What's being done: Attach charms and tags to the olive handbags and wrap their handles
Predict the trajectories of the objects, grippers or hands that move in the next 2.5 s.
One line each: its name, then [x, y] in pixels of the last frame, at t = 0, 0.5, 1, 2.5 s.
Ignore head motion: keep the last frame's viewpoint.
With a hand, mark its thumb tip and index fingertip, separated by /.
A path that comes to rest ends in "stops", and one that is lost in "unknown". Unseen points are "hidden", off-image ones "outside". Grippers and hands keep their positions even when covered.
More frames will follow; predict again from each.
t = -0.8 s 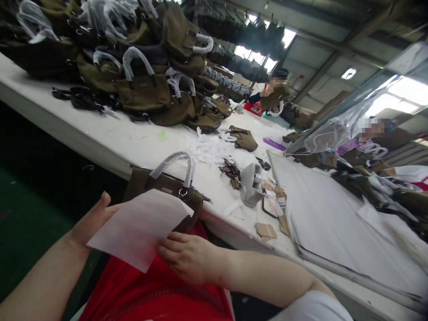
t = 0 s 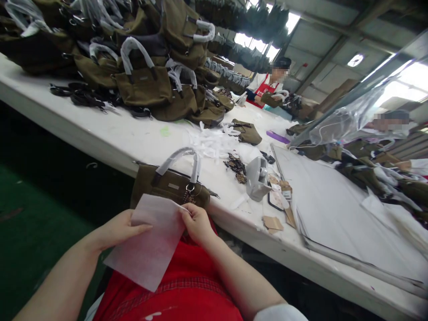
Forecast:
white translucent wrapping sheet: [148, 239] [156, 223] [169, 237] [188, 229]
brown patterned bag charm: [189, 199] [187, 204] hidden [199, 207]
left hand: [154, 227]/[158, 223] [157, 200]/[162, 198] [168, 208]/[173, 208] [196, 195]/[198, 208]
right hand: [180, 210]/[176, 216] [192, 204]/[195, 202] [182, 202]/[186, 200] [196, 197]/[194, 201]

